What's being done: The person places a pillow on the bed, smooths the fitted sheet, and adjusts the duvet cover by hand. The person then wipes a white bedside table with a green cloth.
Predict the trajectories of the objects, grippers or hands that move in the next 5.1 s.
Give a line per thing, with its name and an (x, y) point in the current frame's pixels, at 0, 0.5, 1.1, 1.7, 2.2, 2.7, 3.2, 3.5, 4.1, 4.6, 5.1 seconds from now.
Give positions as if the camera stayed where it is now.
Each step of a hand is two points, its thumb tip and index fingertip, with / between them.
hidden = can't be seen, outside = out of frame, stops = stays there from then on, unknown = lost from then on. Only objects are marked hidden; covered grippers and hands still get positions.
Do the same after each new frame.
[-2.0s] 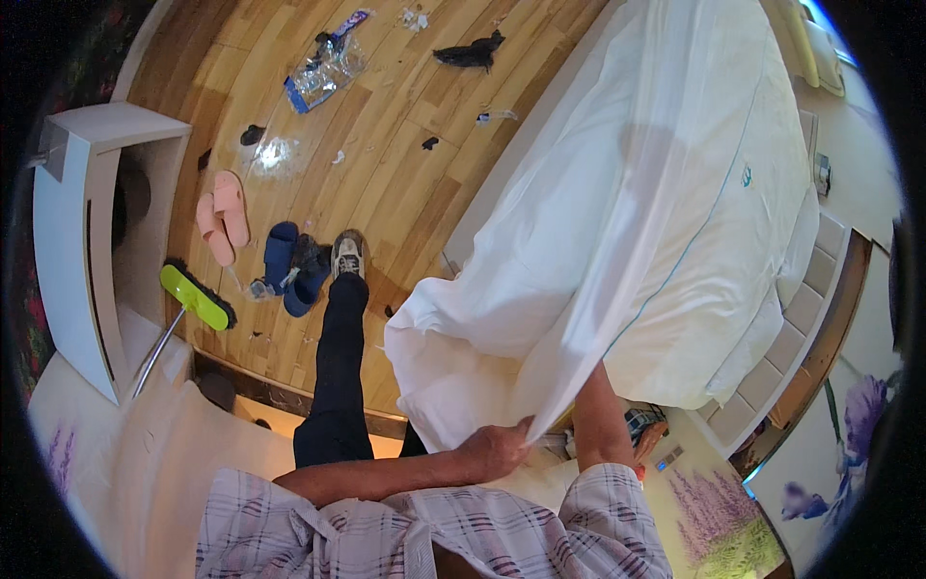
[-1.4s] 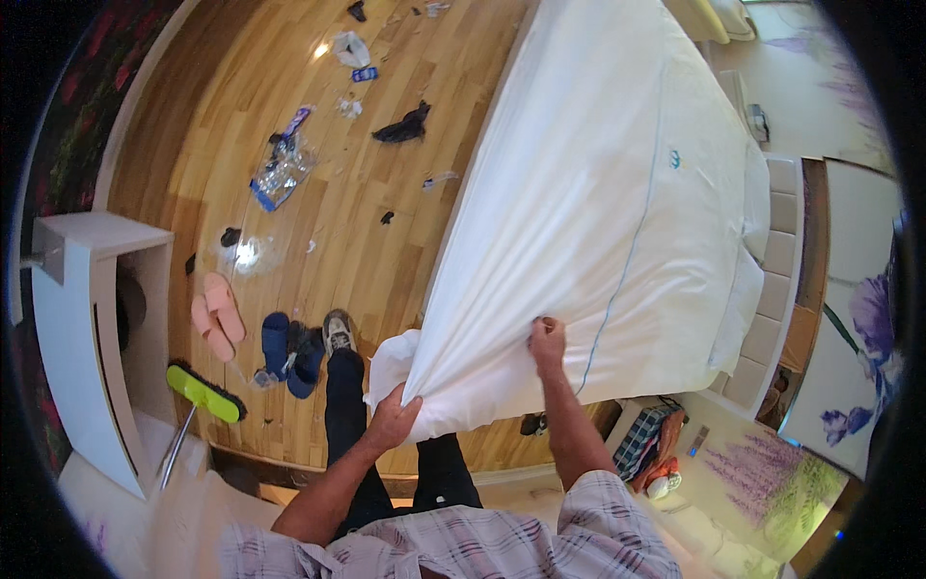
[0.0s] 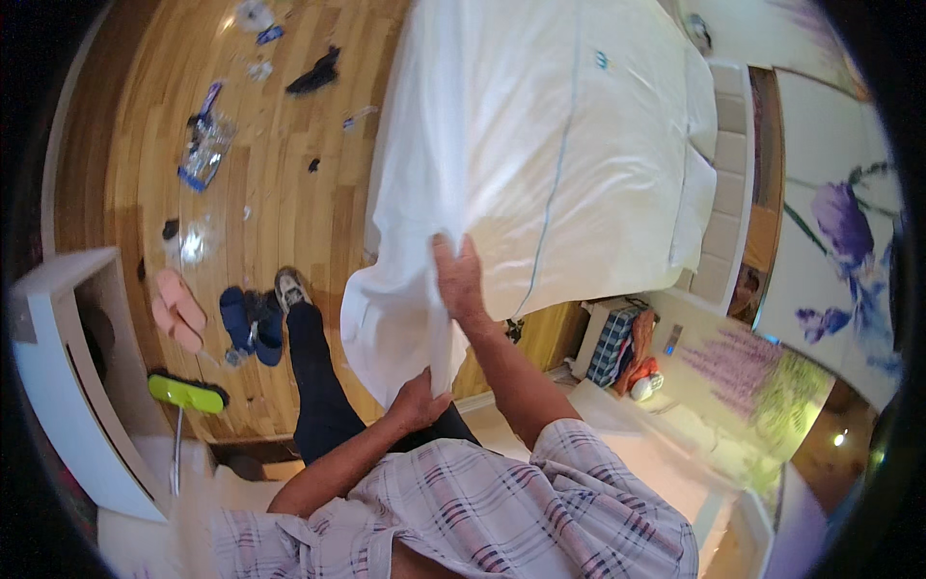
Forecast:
white duvet with blue stripe: (543, 152) (618, 201) (562, 216) (543, 246) (562, 207) (562, 194) (553, 174) (528, 163) (497, 206) (511, 195) (497, 201)
left hand: (449, 391)/(442, 366) (550, 376)/(530, 362) (546, 337)/(530, 320) (453, 380)/(449, 378) (471, 384)/(465, 384) (465, 385)/(457, 385) (349, 394)/(346, 391) (344, 389)/(344, 380) (352, 399)/(353, 391) (356, 354)/(333, 331) (353, 320)/(344, 312)
right hand: (439, 238)/(443, 240) (541, 228)/(522, 223) (583, 206)/(578, 207) (584, 203)/(585, 206) (594, 238)/(600, 230) (583, 274)/(589, 263) (425, 344)/(428, 302) (385, 320)/(387, 287) (406, 395)/(406, 382) (413, 391)/(409, 373) (442, 388)/(440, 375)

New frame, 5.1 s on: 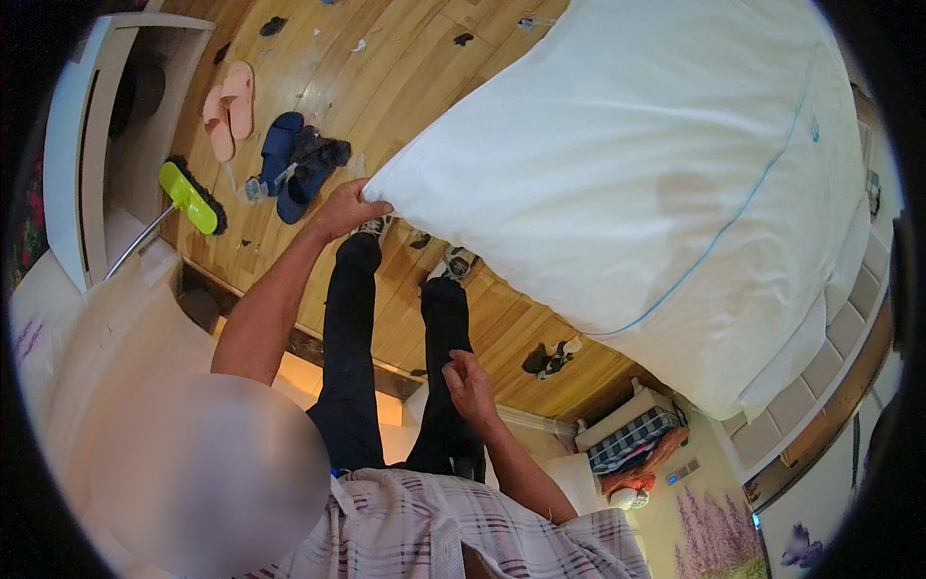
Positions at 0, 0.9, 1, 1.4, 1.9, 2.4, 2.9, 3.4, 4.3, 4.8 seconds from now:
white duvet with blue stripe: (666, 181) (632, 65) (635, 58) (646, 64) (657, 83) (707, 107) (717, 114) (766, 158) (767, 225) (792, 258)
left hand: (392, 208)/(388, 195) (401, 350)/(399, 339) (401, 349)/(400, 336) (404, 334)/(403, 319) (395, 299)/(393, 292) (400, 253)/(397, 247) (480, 130)/(476, 147) (484, 142)/(485, 136) (556, 164)/(547, 165) (691, 98)/(665, 94)
right hand: (445, 370)/(452, 352) (435, 96)/(438, 71) (459, 119)/(455, 94) (497, 177)/(497, 159) (405, 188)/(416, 176) (390, 212)/(417, 203) (360, 217)/(363, 202) (333, 271)/(335, 239) (485, 320)/(518, 303) (560, 390)/(559, 346)

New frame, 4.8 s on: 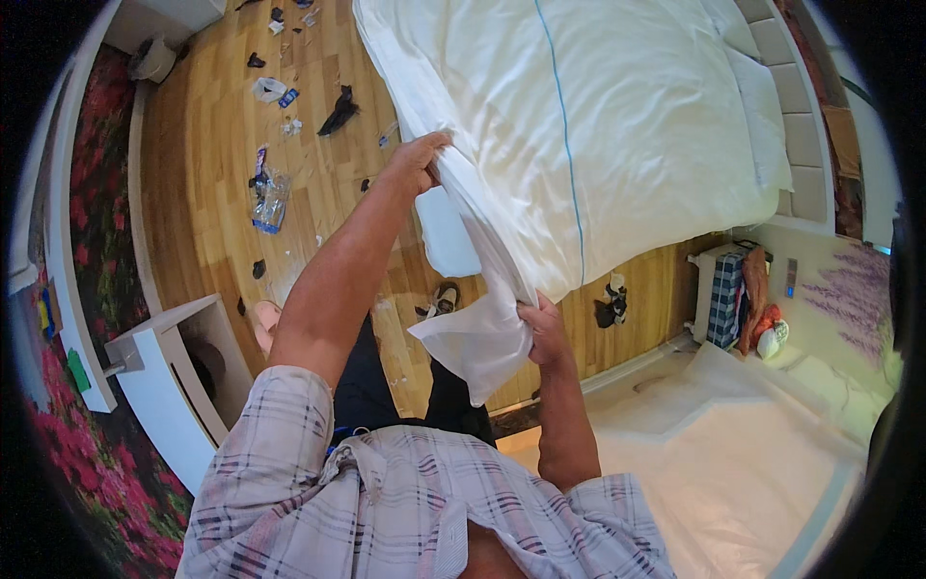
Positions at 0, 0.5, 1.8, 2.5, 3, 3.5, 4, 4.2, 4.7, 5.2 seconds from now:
white duvet with blue stripe: (572, 123) (531, 54) (497, 13) (567, 29) (588, 82) (585, 58) (557, 23) (552, 16) stops
left hand: (451, 136)/(448, 139) (426, 108)/(433, 121) (355, 12)/(356, 17) outside outside outside/(563, 0) (551, 33)/(548, 44) (454, 15)/(450, 29) outside/(279, 7) outside
right hand: (516, 307)/(506, 292) (469, 340)/(489, 326) (465, 362)/(471, 365) (501, 374)/(513, 368) (614, 278)/(620, 287) (595, 178)/(622, 181) (552, 133)/(575, 140) (553, 129)/(576, 138) outside/(452, 0) outside

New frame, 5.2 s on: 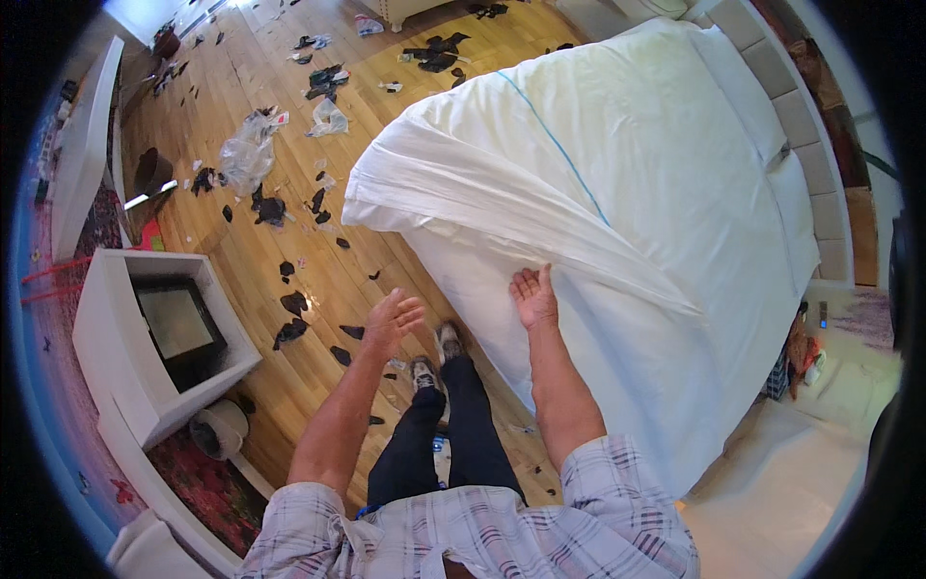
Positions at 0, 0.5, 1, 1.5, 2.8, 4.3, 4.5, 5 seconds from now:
white duvet with blue stripe: (608, 210) (575, 172) (539, 153) (531, 166) (510, 141) (551, 136) (563, 141) (565, 153)
left hand: (394, 291)/(404, 294) (384, 232)/(414, 245) (359, 209)/(357, 192) (332, 170)/(340, 166) (289, 148)/(311, 124) (299, 105)/(307, 109) (291, 110)/(300, 115) (288, 109)/(297, 114)
right hand: (545, 265)/(528, 267) (496, 225)/(489, 220) (487, 221)/(480, 219) (350, 188)/(363, 192) (312, 144)/(308, 151) (349, 189)/(344, 201) (346, 199)/(341, 210) (385, 250)/(382, 253)

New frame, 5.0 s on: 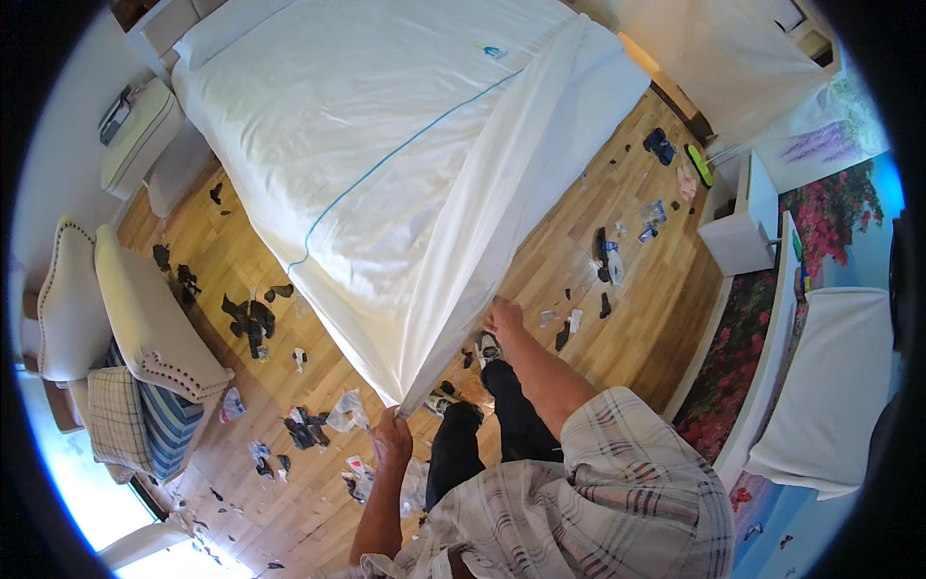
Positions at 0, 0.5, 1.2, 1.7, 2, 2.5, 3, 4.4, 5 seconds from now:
white duvet with blue stripe: (391, 152) (406, 148) (402, 132) (384, 77) (367, 95) (344, 133) (347, 146) (395, 80) (395, 80)
left hand: (396, 418)/(397, 408) (399, 419)/(402, 411) (406, 417)/(407, 410) (265, 373)/(278, 367) (225, 295)/(240, 308) (244, 282)/(261, 290) (302, 236)/(303, 238) (268, 246)/(262, 233) (325, 318)/(321, 314)
right hand: (489, 299)/(490, 302) (502, 279)/(498, 278) (493, 253)/(509, 252) (371, 173)/(399, 148) (306, 166)/(336, 153) (346, 225)/(363, 209) (364, 275)/(376, 274) (304, 369)/(316, 367) (493, 372)/(494, 373)

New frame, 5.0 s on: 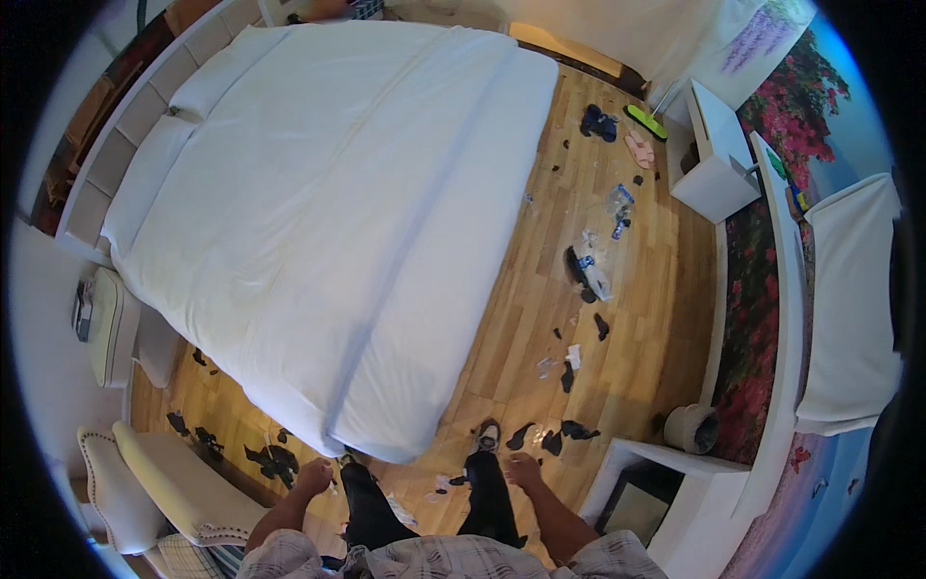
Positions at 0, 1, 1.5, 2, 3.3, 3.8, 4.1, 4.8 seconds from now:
white duvet with blue stripe: (311, 210) (311, 210) (311, 210) (311, 210) (437, 41) (421, 54) (428, 47) (430, 80)
left hand: (331, 467)/(327, 462) (429, 263)/(427, 268) (491, 216)/(486, 224) (518, 111)/(515, 121) (501, 43)/(494, 54) (507, 62)/(503, 72) (508, 55)/(505, 64) (511, 63)/(513, 73)
right hand: (504, 460)/(507, 457) (613, 360)/(611, 374) (660, 196)/(659, 199) (625, 97)/(623, 103) (522, 47)/(519, 47) (490, 50)/(479, 46) (458, 44)/(449, 50) (465, 40)/(461, 40)

